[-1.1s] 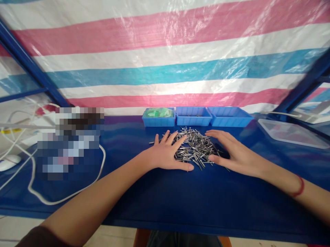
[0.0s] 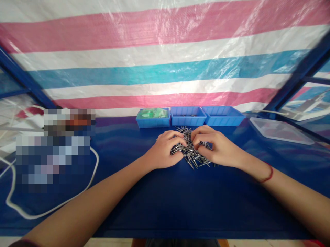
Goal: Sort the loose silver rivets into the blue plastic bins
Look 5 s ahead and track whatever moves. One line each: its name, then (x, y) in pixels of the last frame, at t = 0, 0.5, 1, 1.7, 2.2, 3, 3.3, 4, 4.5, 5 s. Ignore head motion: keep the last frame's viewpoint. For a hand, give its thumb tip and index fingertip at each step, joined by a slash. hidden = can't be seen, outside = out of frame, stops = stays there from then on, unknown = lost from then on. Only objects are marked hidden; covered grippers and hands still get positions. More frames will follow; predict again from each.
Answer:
pile of silver rivets: (190, 149) (186, 147) (182, 148) (182, 147) (185, 144) (191, 148) stops
left hand: (178, 153)/(186, 148) (173, 141)/(180, 141) (173, 141)/(182, 139) (174, 141)/(183, 140) (180, 148)/(184, 148) (185, 151)/(185, 153) (186, 149)/(185, 151) (185, 145)/(185, 147) (188, 142)/(188, 142) (187, 140)/(187, 140)
right hand: (198, 146)/(197, 152) (191, 153)/(186, 156) (189, 153)/(183, 156) (185, 156)/(183, 153) (186, 151)/(184, 151) (192, 142)/(191, 143) (194, 141)/(191, 145) (197, 141)/(191, 143) (192, 139)/(189, 141) (195, 139)/(188, 138)

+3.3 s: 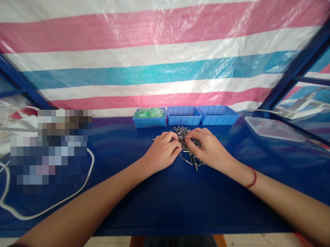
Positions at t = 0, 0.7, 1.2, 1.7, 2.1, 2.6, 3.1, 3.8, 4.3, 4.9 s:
left hand: (181, 148)/(181, 150) (180, 144)/(180, 146) (182, 141)/(182, 141) (181, 139)/(182, 139) (181, 137)/(178, 132) (161, 138)/(166, 139) (181, 148)/(183, 150) (175, 143)/(175, 148) (174, 145)/(174, 148) (174, 139)/(171, 143)
right hand: (189, 140)/(186, 143) (192, 140)/(186, 141) (185, 138)/(183, 140) (188, 137)/(182, 136) (187, 135)/(182, 139) (189, 107)/(188, 107) (198, 129)/(196, 126) (200, 129)/(197, 126) (199, 130)/(196, 128) (195, 135)/(192, 136)

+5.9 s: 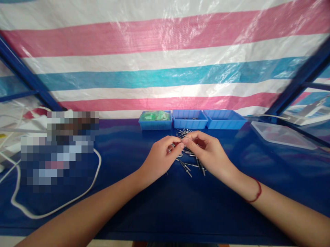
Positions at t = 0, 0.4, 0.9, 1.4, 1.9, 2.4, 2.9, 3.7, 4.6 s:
silver rivet: (182, 141) (182, 141) (181, 140) (192, 114) hidden hidden hidden hidden hidden
left hand: (183, 145)/(184, 146) (184, 146)/(184, 147) (178, 143)/(178, 142) (177, 142)/(178, 138) (175, 146)/(180, 143) (178, 135)/(181, 136) (187, 129)/(188, 130) (182, 133)/(179, 134) (177, 139)/(177, 143)
right hand: (184, 140)/(184, 142) (184, 143)/(182, 144) (184, 142)/(181, 142) (194, 116)/(192, 121) (204, 122)/(201, 121) (209, 129)/(205, 129) (210, 130)/(204, 129) (208, 132)/(203, 132) (190, 123)/(186, 119)

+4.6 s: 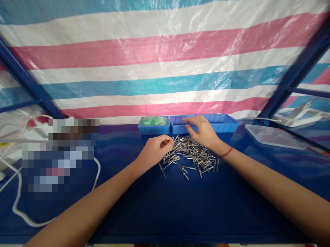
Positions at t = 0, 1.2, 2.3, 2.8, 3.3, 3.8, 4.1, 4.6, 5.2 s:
silver rivet: (174, 140) (183, 141) hidden hidden hidden hidden hidden hidden hidden
left hand: (173, 143)/(174, 146) (181, 145)/(179, 147) (168, 144)/(172, 144) (192, 137)/(193, 139) (188, 139)/(186, 138) (187, 146)/(186, 145) (185, 145)/(183, 145) (182, 142)/(179, 137) (162, 145)/(165, 147)
right hand: (186, 127)/(182, 124) (185, 146)/(181, 148) (198, 128)/(196, 130) (202, 133)/(197, 133) (191, 137)/(189, 139) (188, 143)/(184, 141) (188, 142)/(183, 141) (187, 142)/(185, 148) (190, 124)/(192, 121)

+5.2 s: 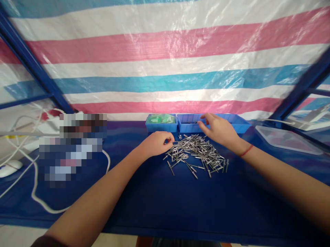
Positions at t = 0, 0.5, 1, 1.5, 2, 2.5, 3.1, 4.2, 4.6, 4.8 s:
silver rivet: hidden hidden hidden hidden (190, 141) (196, 141) (196, 139) hidden hidden hidden
left hand: (171, 143)/(173, 145) (179, 147)/(179, 148) (182, 147)/(180, 150) (181, 148)/(180, 151) (188, 143)/(185, 146) (193, 141)/(194, 143) (190, 140)/(192, 139) (186, 149)/(188, 152) (216, 164)/(215, 166) (219, 164)/(215, 167)
right hand: (199, 123)/(201, 120) (202, 138)/(198, 136) (201, 141)/(197, 138) (200, 142)/(196, 140) (196, 148)/(193, 147) (196, 146)/(192, 148) (199, 143)/(198, 141) (208, 123)/(206, 121) (213, 131)/(210, 129) (215, 131)/(211, 129)

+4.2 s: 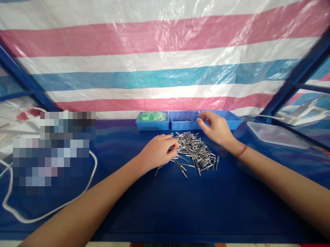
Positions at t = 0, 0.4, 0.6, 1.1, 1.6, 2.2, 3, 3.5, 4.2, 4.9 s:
silver rivet: hidden hidden hidden hidden (200, 132) (191, 137) (194, 142) hidden hidden hidden
left hand: (175, 148)/(177, 150) (204, 163)/(204, 165) (208, 162)/(205, 166) (215, 159)/(213, 160) (202, 135)/(200, 137) (189, 141)/(188, 138) (190, 142)/(192, 143) (190, 149)/(193, 148) (209, 159)/(204, 160) (207, 153)/(204, 157)
right hand: (198, 120)/(197, 118) (204, 128)/(201, 126) (206, 129)/(202, 127) (206, 129)/(201, 128) (205, 131)/(199, 133) (194, 141)/(190, 143) (199, 144)/(200, 146) (194, 113)/(195, 110) (210, 131)/(208, 121) (211, 134)/(207, 126)

